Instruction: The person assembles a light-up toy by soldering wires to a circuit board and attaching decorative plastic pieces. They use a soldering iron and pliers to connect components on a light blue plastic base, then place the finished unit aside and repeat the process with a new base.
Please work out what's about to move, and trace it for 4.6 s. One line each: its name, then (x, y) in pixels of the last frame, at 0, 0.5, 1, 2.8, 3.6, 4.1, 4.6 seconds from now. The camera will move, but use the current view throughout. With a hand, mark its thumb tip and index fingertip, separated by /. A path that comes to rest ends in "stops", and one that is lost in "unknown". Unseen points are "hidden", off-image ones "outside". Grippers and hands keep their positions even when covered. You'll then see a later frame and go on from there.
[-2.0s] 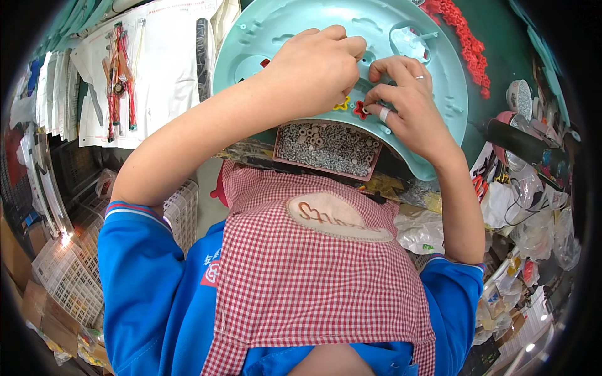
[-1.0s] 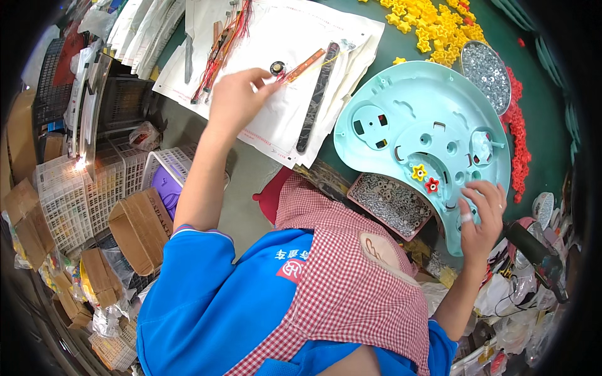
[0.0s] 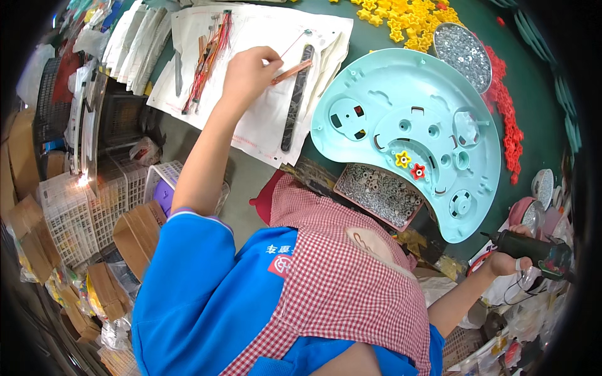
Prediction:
orange circuit board with wires and speaker: (291, 71) (291, 52) (203, 10) (420, 144) (407, 196) (439, 164) (412, 169)
dark electric screwdriver: (529, 251) (526, 253) (525, 259) (454, 230) (473, 255) (488, 221) (510, 248)
left hand: (280, 63)/(277, 59) (294, 53)/(296, 50) (191, 2)/outside (404, 137)/(412, 138) (389, 200)/(395, 196) (423, 171)/(429, 164) (399, 159)/(399, 156)
right hand: (530, 264)/(536, 226) (526, 269)/(533, 228) (525, 276)/(531, 234) (435, 250)/(452, 165) (470, 335)/(518, 213) (461, 237)/(459, 167) (516, 316)/(540, 180)

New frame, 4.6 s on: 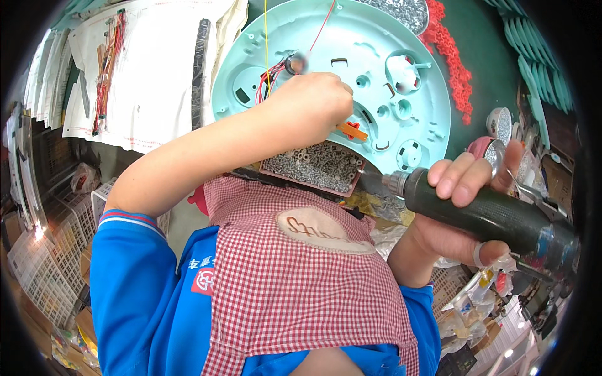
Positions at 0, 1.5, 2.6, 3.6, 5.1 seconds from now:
dark electric screwdriver: (484, 214) (473, 183) (484, 200) (474, 189) (463, 196)
left hand: (329, 121)/(329, 118) (345, 124)/(354, 113) (323, 105)/(318, 97) (343, 141)/(345, 130) (326, 120)/(324, 119)
right hand: (501, 285)/(508, 128) (491, 266)/(518, 121) (491, 280)/(524, 143) (484, 276)/(515, 122) (468, 272)/(487, 105)

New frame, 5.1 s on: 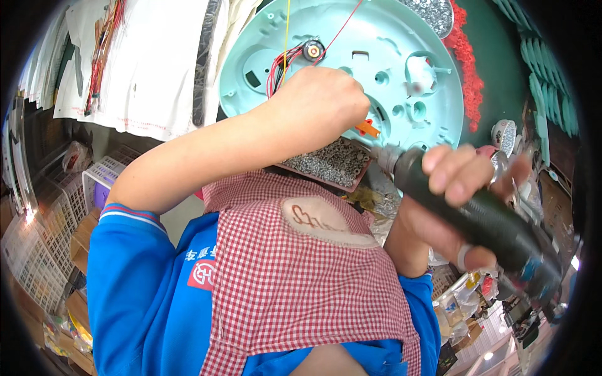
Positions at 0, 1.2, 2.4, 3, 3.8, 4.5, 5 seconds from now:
orange circuit board with wires and speaker: (362, 127) (339, 114) (367, 131) (367, 129) (379, 135) stops
dark electric screwdriver: (475, 214) (460, 186) (508, 181) (505, 207) (507, 206) (510, 195) (513, 201)
left hand: (337, 113)/(334, 112) (319, 135)/(328, 104) (392, 114)/(400, 108) (401, 109)/(407, 103) (400, 116)/(414, 110) (409, 3)/outside outside
right hand: (470, 286)/(508, 130) (447, 280)/(491, 99) (508, 171)/(514, 151) (504, 267)/(540, 189) (502, 274)/(545, 180) (498, 255)/(528, 148) (509, 258)/(545, 160)

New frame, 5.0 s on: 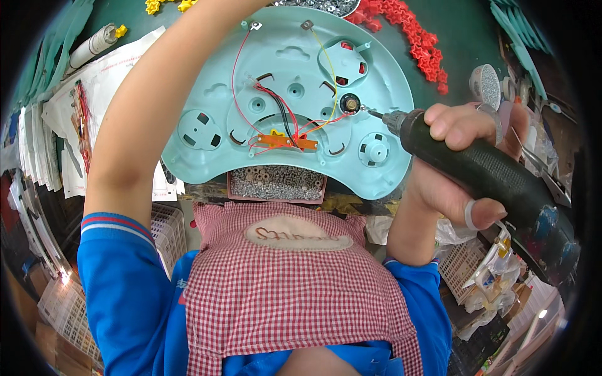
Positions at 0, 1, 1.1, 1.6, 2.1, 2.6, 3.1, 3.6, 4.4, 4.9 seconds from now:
dark electric screwdriver: (484, 174) (460, 180) (466, 183) (466, 192) (463, 177) (464, 171) (465, 161) (461, 163) (489, 164) (491, 158)
left hand: outside (340, 128)/(339, 117) (336, 125)/(334, 113) (324, 124)/(318, 116) (333, 129)/(338, 120) (330, 123)/(330, 111) (335, 120)/(348, 89) (326, 118)/(339, 94) (288, 102)/(304, 90) (250, 115)/(258, 106)
right hand: (494, 250)/(518, 99) (480, 275)/(512, 109) (484, 278)/(519, 121) (480, 290)/(526, 130) (482, 278)/(517, 111) (484, 279)/(519, 111) (494, 261)/(510, 90) (494, 261)/(513, 95) (525, 237)/(515, 124) (502, 209)/(525, 230)

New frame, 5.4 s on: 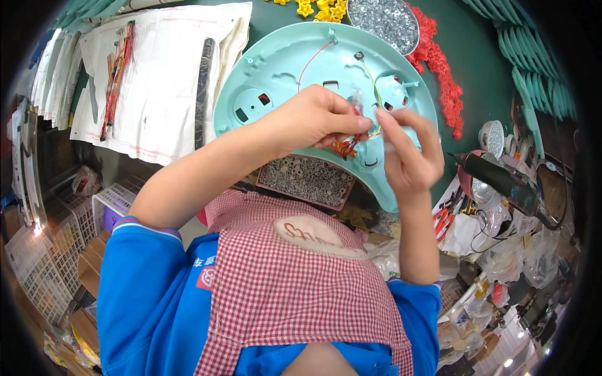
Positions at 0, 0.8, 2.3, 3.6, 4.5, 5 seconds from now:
light blue plastic toy base: (334, 103) (334, 103) (334, 103) (336, 94) outside outside
orange circuit board with wires and speaker: (339, 146) (330, 143) (328, 145) outside stops
left hand: (368, 128)/(358, 141) (315, 95)/(322, 83) (317, 129)/(310, 110) (252, 145)/(260, 136) (209, 33)/(205, 43) (200, 47)/(197, 55)
right hand: (377, 128)/(379, 118) (360, 110)/(344, 94) (386, 129)/(382, 118) (438, 130)/(432, 118) unknown

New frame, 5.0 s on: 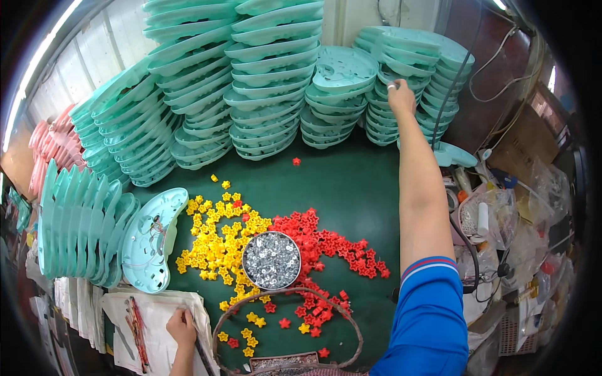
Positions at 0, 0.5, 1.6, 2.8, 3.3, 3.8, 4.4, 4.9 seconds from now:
stack of light blue plastic bases: (404, 61) (404, 65) (377, 196) (326, 255) stops
light blue plastic toy base: (404, 39) (404, 43) (391, 148) (280, 323) (285, 319) stops
red plastic star: hidden hidden hidden hidden hidden (305, 304) (299, 347) (295, 353)
left hand: (186, 310)/(186, 315) (184, 310)/(185, 315) (191, 302)/(191, 306) (215, 264)/(215, 264) (280, 349)/(288, 346) (279, 353)/(286, 348) (278, 364)/(281, 357) outside/(278, 375)
right hand: (388, 85)/(399, 79) (395, 82)/(394, 87) (372, 235)/(379, 219) (331, 366)/(326, 361) (329, 254)/(324, 250) (313, 307)/(301, 302) (309, 347)/(300, 346) (300, 374)/(289, 374)

